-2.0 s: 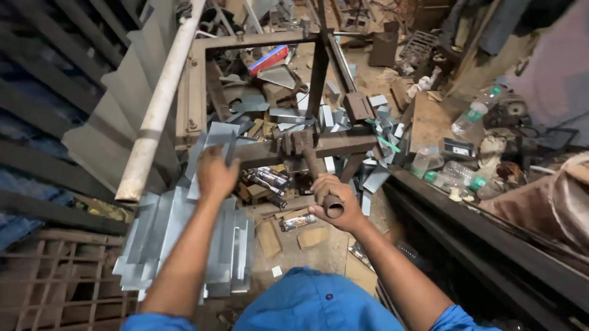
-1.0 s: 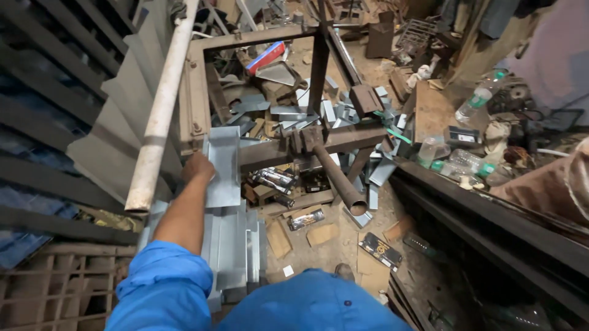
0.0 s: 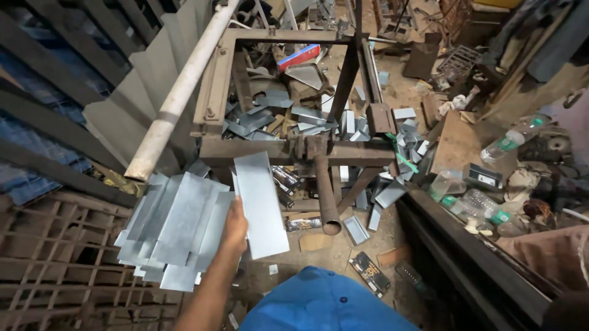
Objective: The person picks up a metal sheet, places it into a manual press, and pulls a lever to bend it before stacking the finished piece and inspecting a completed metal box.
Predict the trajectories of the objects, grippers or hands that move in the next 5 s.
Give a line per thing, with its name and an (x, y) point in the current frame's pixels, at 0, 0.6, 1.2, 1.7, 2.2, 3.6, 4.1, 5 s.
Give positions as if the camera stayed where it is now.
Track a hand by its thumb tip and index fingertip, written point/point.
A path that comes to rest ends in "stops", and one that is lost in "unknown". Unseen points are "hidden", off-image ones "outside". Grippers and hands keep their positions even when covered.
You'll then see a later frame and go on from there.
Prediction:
galvanized folded metal sheet: (261, 205) (274, 211) (289, 208) (308, 207) (314, 205) (313, 189) (311, 191) (311, 184)
rusty pipe press lever: (326, 195) (326, 195) (331, 83) (325, 60) (325, 59) (326, 54) (327, 67) (327, 71)
left hand: (236, 198)/(240, 200) (247, 204)/(256, 206) (270, 198)/(269, 198) (291, 193)/(291, 193) (299, 192)/(293, 192) (298, 175)/(297, 172) (297, 183)/(295, 176) (297, 174)/(292, 170)
right hand: (457, 270)/(464, 194) (334, 247)/(318, 199) (326, 42)/(347, 6) (321, 84)/(335, 35) (320, 89)/(332, 44) (320, 93)/(336, 46) (322, 104)/(335, 65) (322, 93)/(337, 53)

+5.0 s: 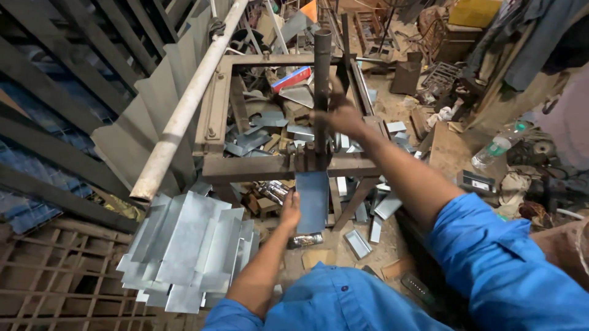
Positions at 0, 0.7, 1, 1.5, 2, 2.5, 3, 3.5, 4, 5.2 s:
galvanized folded metal sheet: (312, 201) (312, 259) (312, 259) (312, 259) (312, 259) (312, 259) (312, 259) (312, 259) (312, 259) (316, 219)
rusty pipe press lever: (321, 95) (323, 112) (324, 119) (332, 178) (330, 201) (327, 199) (325, 194) (325, 189) (328, 199) (336, 177)
left hand: (297, 193)/(291, 190) (296, 94)/(298, 84) (347, 55)/(348, 59) (352, 162)/(349, 156) (348, 202)/(353, 195) (300, 185)/(291, 191) (297, 182)/(293, 194) (297, 179)/(293, 191) (346, 199)/(349, 187) (365, 171)/(356, 179)
right hand: (318, 115)/(329, 79) (340, 42)/(323, 64) (339, 69)/(327, 76) (342, 155)/(329, 152) (341, 195)/(326, 195) (341, 192)/(324, 203) (341, 187)/(328, 201) (344, 186)/(331, 200) (340, 193)/(328, 203) (311, 250)/(304, 228)

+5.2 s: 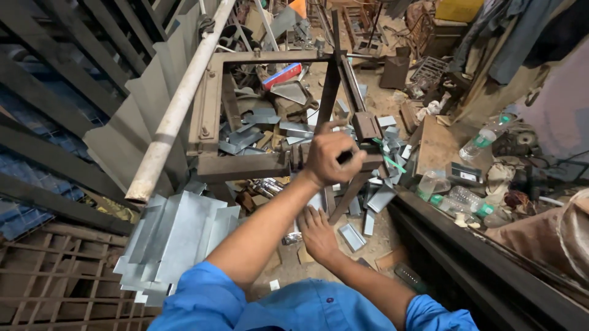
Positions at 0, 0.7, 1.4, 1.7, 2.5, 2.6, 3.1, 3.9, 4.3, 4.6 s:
galvanized folded metal sheet: (314, 202) (314, 193) (320, 194) (319, 232) (288, 240) (282, 248) (276, 247) (286, 219) (298, 209) (304, 202)
rusty pipe press lever: (333, 158) (331, 117) (324, 92) (321, 90) (326, 194) (326, 194) (326, 194) (317, 103) (308, 76) (306, 73)
left hand: (360, 151)/(352, 159) (361, 76)/(352, 87) (341, 31)/(336, 45) (336, 25)/(332, 40) (295, 205)/(297, 194) (288, 214)/(292, 204) (278, 235)/(272, 231) (274, 211)/(270, 222) (284, 201)/(278, 211) (291, 195)/(284, 202)
right hand: (310, 234)/(302, 214) (316, 225)/(309, 213) (320, 213)/(308, 207) (322, 223)/(319, 221) (325, 255)/(311, 252) (320, 264)/(305, 263) (321, 251)/(308, 249) (314, 76)/(330, 55) (303, 100)/(316, 51) (302, 100)/(313, 55)

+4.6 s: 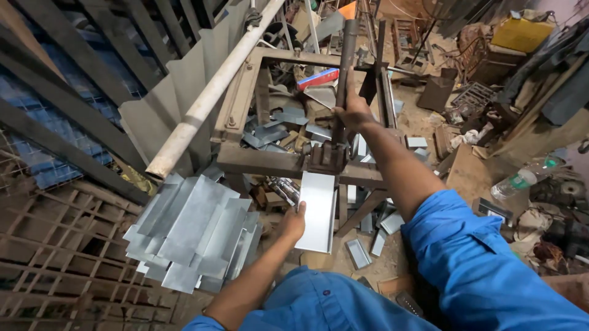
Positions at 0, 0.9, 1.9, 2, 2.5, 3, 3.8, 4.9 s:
galvanized folded metal sheet: (316, 212) (324, 207) (326, 204) (326, 203) (325, 202) (324, 202) (316, 210) (316, 210)
rusty pipe press lever: (344, 85) (346, 83) (354, 86) (352, 91) (356, 101) (355, 97) (349, 143) (342, 197)
left hand: (304, 202)/(297, 207) (311, 192)/(307, 200) (314, 191)/(304, 190) (314, 190)/(302, 188) (314, 188)/(305, 188) (316, 186)/(307, 187) (381, 103)/(375, 93) (315, 185)/(308, 192)
right hand: (335, 111)/(355, 68) (336, 112)/(357, 69) (343, 120)/(364, 81) (345, 122)/(356, 90) (339, 132)/(351, 129) (377, 20)/(365, 40) (362, 102)/(365, 93) (357, 194)/(342, 204)

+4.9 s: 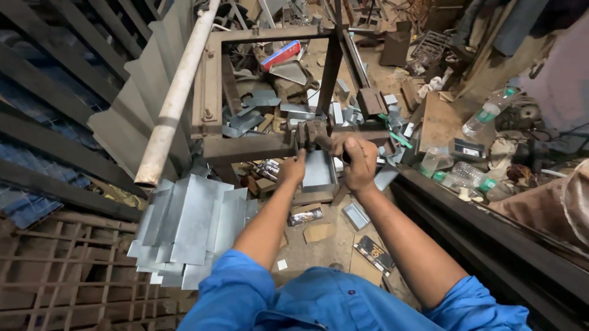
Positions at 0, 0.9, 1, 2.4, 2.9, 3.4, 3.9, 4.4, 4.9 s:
galvanized folded metal sheet: (318, 171) (318, 171) (318, 171) (318, 171) (318, 171) (318, 171) (308, 150) (322, 158) (321, 158)
rusty pipe press lever: (335, 148) (334, 145) (338, 147) (339, 158) (338, 149) (337, 148) (341, 126) (343, 99) (339, 84)
left hand: (303, 151)/(297, 161) (303, 151)/(298, 159) (310, 134)/(307, 141) (357, 157)/(360, 152) (361, 159)/(367, 148) (364, 166)/(356, 160) (369, 137)/(361, 135) (366, 81)/(365, 81) (360, 28)/(362, 51)
right hand: (350, 140)/(337, 154) (351, 141)/(339, 154) (353, 141)/(341, 153) (344, 158)/(339, 166) (351, 162)/(341, 155) (344, 174)/(342, 157) (302, 184)/(305, 175) (314, 185)/(311, 180) (317, 185)/(310, 168)

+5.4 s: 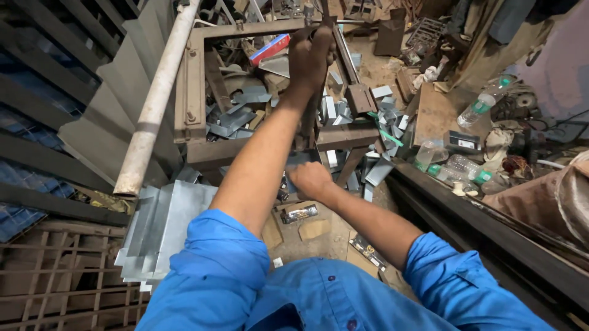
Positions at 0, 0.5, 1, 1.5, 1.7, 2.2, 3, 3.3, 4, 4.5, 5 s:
galvanized folded metal sheet: (300, 168) (301, 169) (306, 168) (306, 167) (306, 166) (304, 165) (299, 212) (338, 178) (344, 159) (324, 149) (312, 144)
rusty pipe press lever: (314, 90) (314, 91) (315, 83) (316, 79) (316, 78) (313, 72) (309, 61) (321, 103) (317, 193) stops
left hand: (328, 26)/(334, 34) (326, 25)/(332, 36) (324, 21)/(327, 30) (328, 9)/(331, 29) (327, 4)/(329, 28) outside/(323, 21) outside/(316, 14) (340, 73)/(338, 95) (302, 163)/(293, 127) (282, 161)/(289, 152) (266, 164)/(274, 158)
right hand: (301, 190)/(296, 178) (302, 190)/(298, 179) (302, 190)/(299, 180) (304, 189)/(303, 181) (307, 190)/(306, 183) (304, 184)/(302, 179) (300, 224)/(305, 212) (342, 212)/(348, 201) (381, 187)/(371, 149) (355, 144)/(338, 139) (347, 140)/(335, 141)

